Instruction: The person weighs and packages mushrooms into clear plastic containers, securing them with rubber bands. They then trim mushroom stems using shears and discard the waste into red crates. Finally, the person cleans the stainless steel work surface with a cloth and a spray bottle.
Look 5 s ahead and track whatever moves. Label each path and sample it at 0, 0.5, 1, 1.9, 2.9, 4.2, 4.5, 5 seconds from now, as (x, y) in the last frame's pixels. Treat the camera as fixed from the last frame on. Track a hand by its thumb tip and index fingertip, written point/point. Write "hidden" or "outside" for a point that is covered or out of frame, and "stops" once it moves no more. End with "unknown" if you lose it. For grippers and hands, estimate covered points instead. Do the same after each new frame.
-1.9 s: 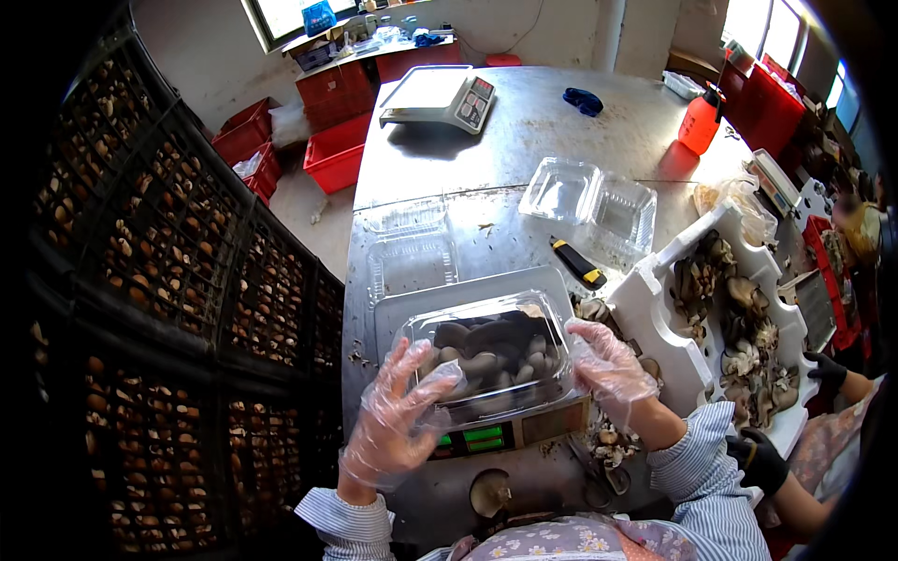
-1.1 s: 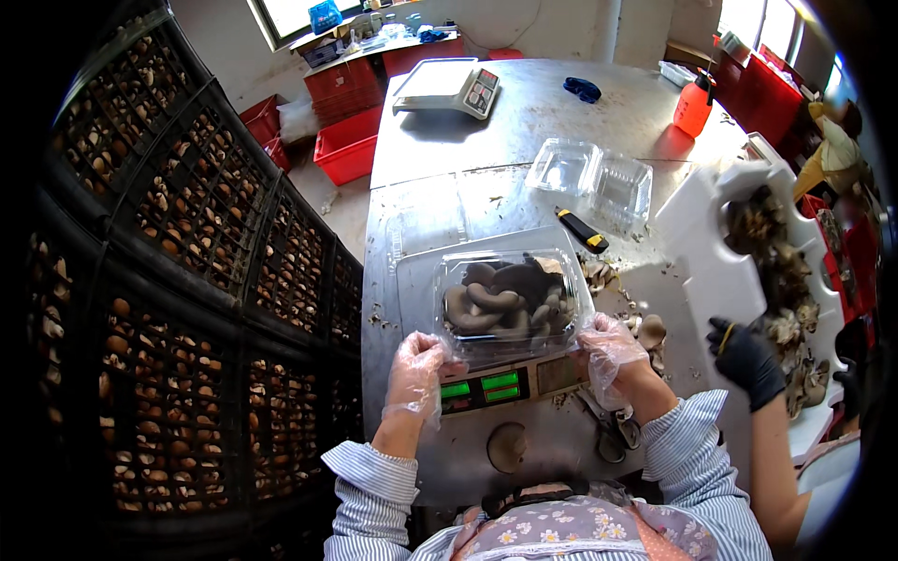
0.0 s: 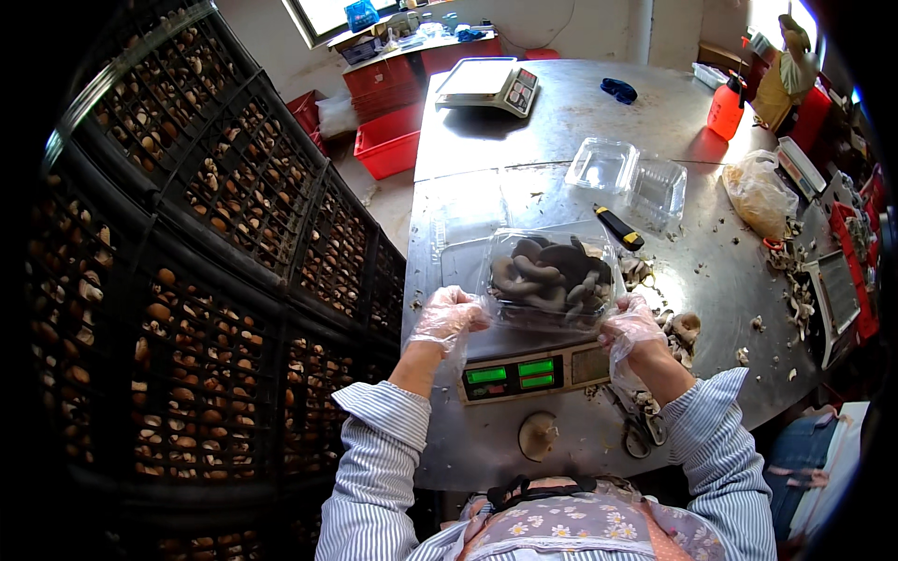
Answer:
clear plastic container of mushrooms: (550, 278) (550, 278) (550, 279) (557, 280) (569, 276) (569, 276) (569, 276) (551, 310)
yellow rubber band: hidden hidden hidden hidden hidden (584, 362) (570, 220) (544, 331)
left hand: (482, 307)/(475, 304) (471, 311)/(463, 300) (479, 312)/(471, 316) (472, 321)/(460, 311) (492, 364)/(474, 363) (539, 347)/(539, 355) (517, 205)/(493, 218) (507, 308)/(501, 286)
right hand: (604, 313)/(614, 303) (598, 322)/(610, 300) (600, 319)/(612, 297) (587, 322)/(600, 296) (660, 253)/(661, 260) (614, 370)/(619, 362) (615, 221)/(647, 244) (587, 333)/(601, 331)

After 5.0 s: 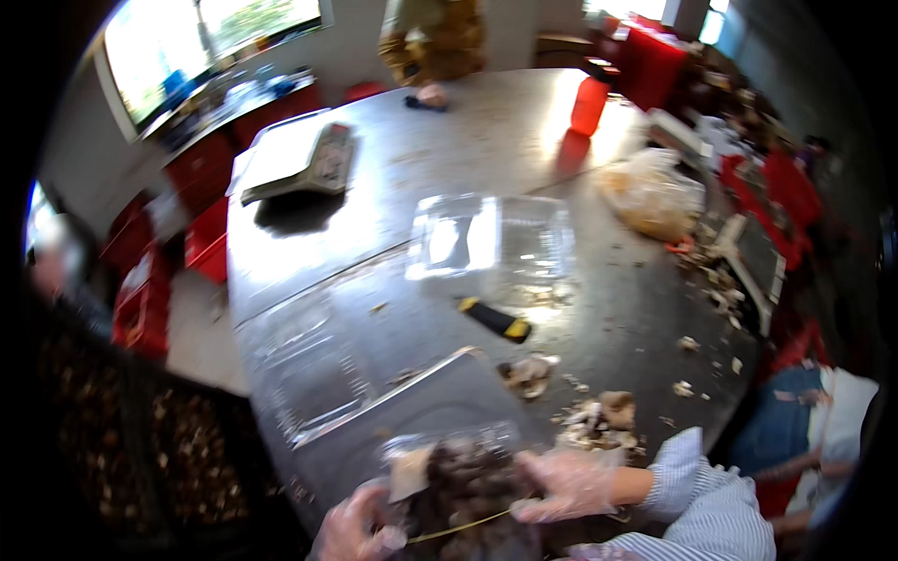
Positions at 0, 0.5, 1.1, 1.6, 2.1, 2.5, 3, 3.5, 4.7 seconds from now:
clear plastic container of mushrooms: (456, 494) (483, 500) (716, 513) (715, 434) (703, 419) (703, 452) (681, 433) stops
yellow rubber band: (460, 527) (492, 525) (743, 509) (733, 429) (715, 411) (717, 444) (694, 428) hidden (688, 428)
round oyster mushroom cap: hidden hidden hidden outside outside (648, 426) stops
left hand: (406, 536)/(384, 484) (460, 557)/(421, 512) outside/(651, 553) outside/(481, 557) outside/(478, 558) (595, 482)/(577, 469) (558, 528)/(546, 528) (579, 481)/(565, 475) (573, 427)/(569, 419)
right hand: (512, 511)/(524, 476) (535, 528)/(520, 469) (735, 532)/(716, 511) (741, 431)/(710, 429) (733, 411)/(701, 410) (731, 456)/(706, 447) (708, 430)/(692, 418) (567, 341)/(559, 336) (552, 363)/(548, 353)

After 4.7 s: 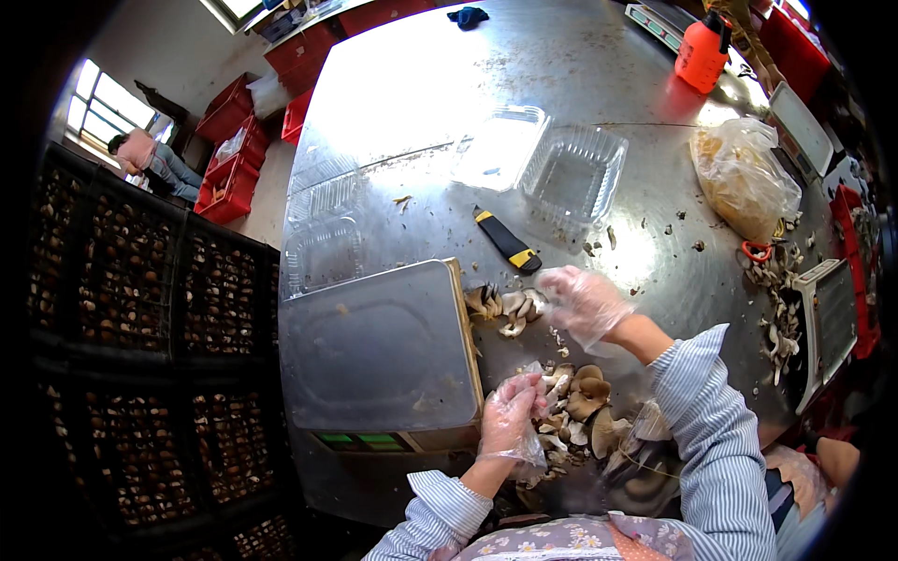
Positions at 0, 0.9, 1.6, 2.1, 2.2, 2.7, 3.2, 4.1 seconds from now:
spare yellow rubber bands: hidden (528, 299) (612, 401) (675, 444) (695, 420) (713, 393) (725, 367) (764, 351)
left hand: (532, 387)/(536, 377) (536, 406)/(545, 396) (530, 426)/(539, 405) (655, 448)/(667, 420) (659, 426)/(663, 401) (700, 406)/(693, 375) (568, 306)/(559, 305) (720, 355)/(721, 353)
right hand: (544, 309)/(545, 297) (526, 313)/(533, 308) (590, 399)/(593, 398) (664, 456)/(654, 454) (715, 427)/(701, 433) (717, 398)/(701, 400) (732, 365)/(731, 370) (765, 356)/(758, 360)

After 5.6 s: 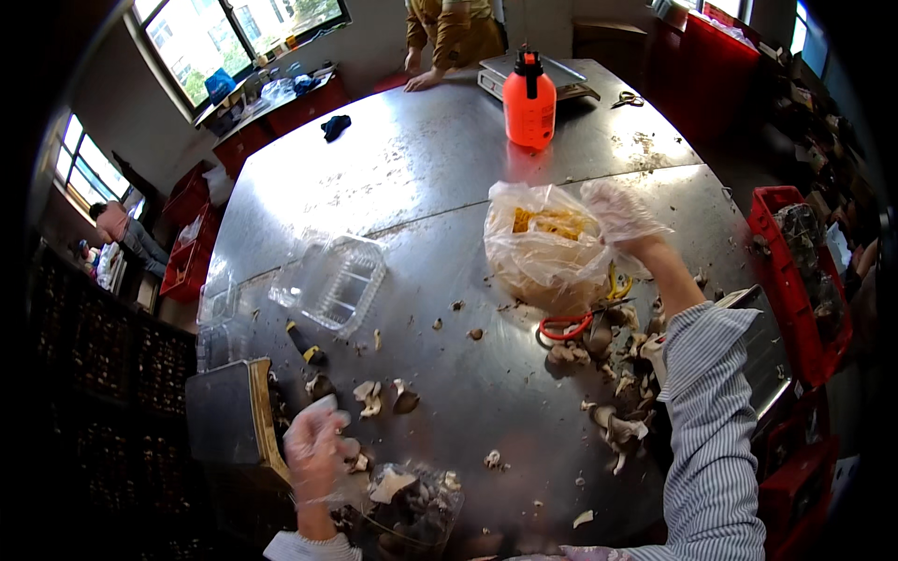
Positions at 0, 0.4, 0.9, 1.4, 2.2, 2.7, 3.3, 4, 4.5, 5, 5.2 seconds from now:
clear plastic container of mushrooms: (407, 511) (414, 506) (473, 501) (778, 371) (831, 294) (801, 276) hidden hidden hidden hidden hidden
yellow rubber band: (401, 532) (395, 526) (648, 497) (820, 381) (839, 292) (811, 275) hidden hidden hidden hidden hidden
round oyster mushroom cap: (353, 498) (353, 498) (353, 498) (353, 498) (353, 498) (353, 498) (353, 498) (353, 498) (353, 498) (390, 477) (423, 478)
black-handled shears: (306, 538) (306, 538) hidden hidden hidden hidden hidden (300, 529) (306, 540) (222, 488) (219, 476)
pile of mushroom trimmings: (330, 480) (330, 480) (330, 480) (330, 480) (330, 480) (330, 480) (330, 480) (330, 480) (330, 480) (365, 455) (393, 449)
left hand: (333, 415)/(334, 406) (375, 545)/(377, 548) (416, 506)/(397, 477) (771, 391)/(767, 364) (808, 300)/(804, 301) (818, 343)/(810, 348) (757, 435)/(739, 442) (326, 528)/(298, 524) (329, 532)/(315, 520) (250, 486)/(238, 478) (243, 477)/(231, 470)
right hand: (577, 212)/(575, 203) (456, 417)/(464, 401) (522, 511)/(532, 446) (832, 399)/(825, 371) (852, 309)/(849, 305) (835, 292)/(830, 296) (819, 326)/(812, 328) (483, 453)/(470, 439) (384, 493)/(374, 480) (341, 497)/(336, 488) (360, 490)/(359, 476)

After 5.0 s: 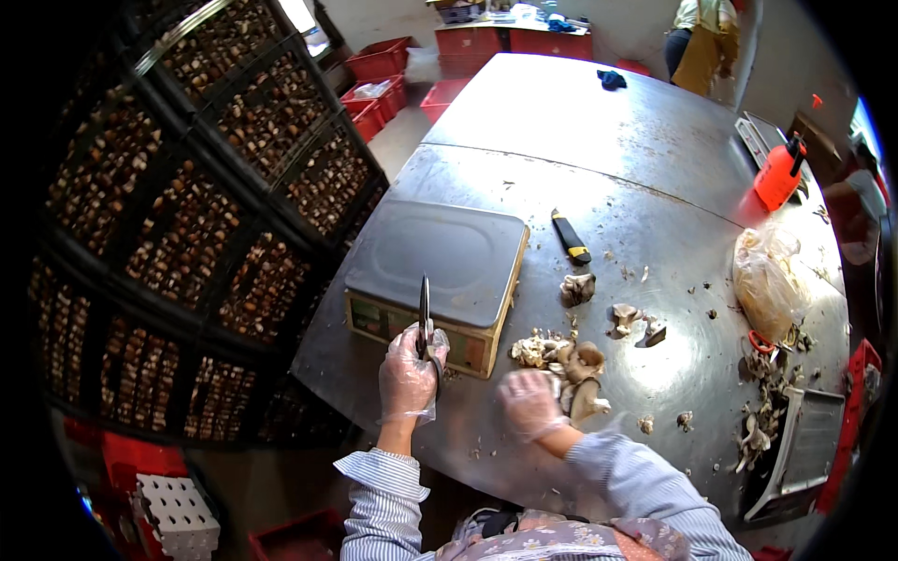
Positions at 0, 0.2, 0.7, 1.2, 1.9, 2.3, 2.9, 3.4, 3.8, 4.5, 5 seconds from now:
round oyster mushroom cap: (585, 401) (649, 411) hidden hidden hidden hidden hidden hidden hidden hidden hidden
digital scale with green displays: (436, 280) (436, 280) (423, 274) (414, 237) (437, 204) (443, 217) (460, 198) (458, 178) (463, 188) (482, 230) (475, 223)
black-handled shears: (425, 334) (423, 322) (332, 300) (329, 199) (363, 221) (380, 220) (365, 219) (490, 279) (502, 274) (560, 331) (622, 396)
pile of mushroom trimmings: (558, 370) (613, 375) (609, 365) stops
left hand: (442, 346)/(427, 331) (430, 332)/(416, 318) (344, 290)/(343, 287) (341, 191)/(349, 191) (373, 212)/(377, 199) (394, 213)/(394, 209) (370, 209)/(374, 198) (501, 265)/(504, 246) (523, 246)/(515, 231) (538, 359)/(545, 344) (626, 389)/(629, 377)
right hand: (509, 402)/(506, 389) (560, 401)/(567, 387) (495, 285)/(508, 295) (506, 192)/(514, 204) (463, 296)/(464, 275) (463, 309)/(468, 300) (489, 211)/(454, 177) (483, 196)/(446, 156) (477, 208)/(447, 164) (449, 288)/(444, 267) (797, 350)/(795, 346)

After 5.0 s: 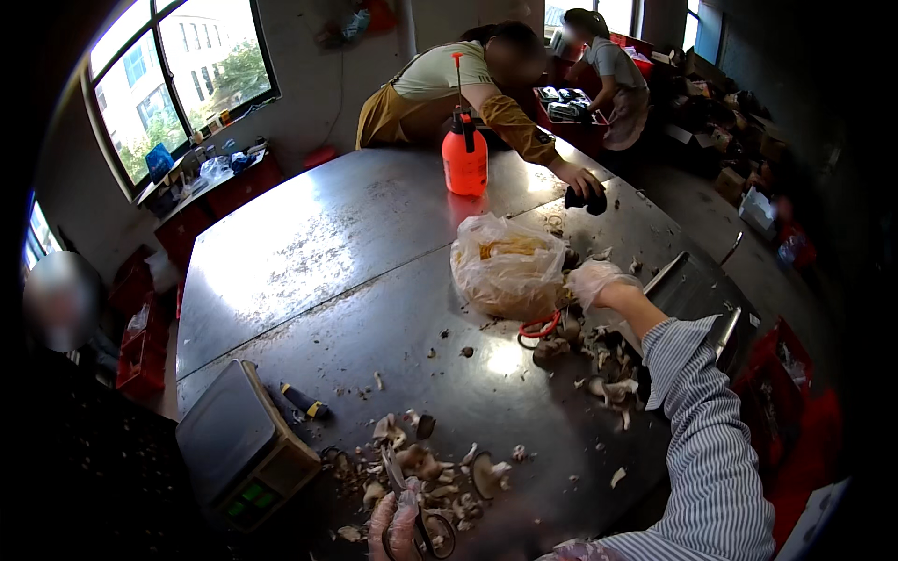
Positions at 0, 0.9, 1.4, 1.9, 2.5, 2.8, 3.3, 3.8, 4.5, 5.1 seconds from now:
black-handled shears: (415, 511) (494, 385) (574, 369) (613, 431) (700, 308) (687, 267) (578, 160) (515, 175) (431, 181) (431, 181)
yellow-handled shears: (567, 292) (625, 258) (589, 351) (615, 424) (706, 312) (693, 271) (582, 162) (519, 176) (430, 183) (430, 183)
red-handled shears: (540, 328) (566, 296) (589, 379) (605, 467) (685, 334) (681, 288) (561, 173) (509, 185) (429, 179) (429, 179)
plastic bag of rubber bands: (508, 268) (508, 268) (508, 268) (508, 268) (509, 271) (509, 233) (438, 146) stops
mushroom stem clump: hidden (553, 257) (553, 257) (553, 257) (553, 257) (553, 257) (553, 257) (573, 264) (561, 301) (549, 335)
left hand: (410, 507)/(411, 491) (512, 389)/(482, 367) (557, 365)/(544, 346) (620, 435)/(588, 419) (510, 294)/(497, 263) (454, 208)/(459, 199) (344, 237)/(323, 219) (578, 267)/(569, 259) (473, 363)/(461, 351) (533, 321)/(520, 317)
right hand: (580, 294)/(576, 291) (604, 292)/(607, 297) (601, 377)/(590, 372) (605, 443)/(590, 407) (672, 341)/(661, 334) (674, 306)/(667, 302) (543, 178)/(539, 180) (497, 188)/(498, 188) (415, 228)/(411, 232) (558, 336)/(547, 310)

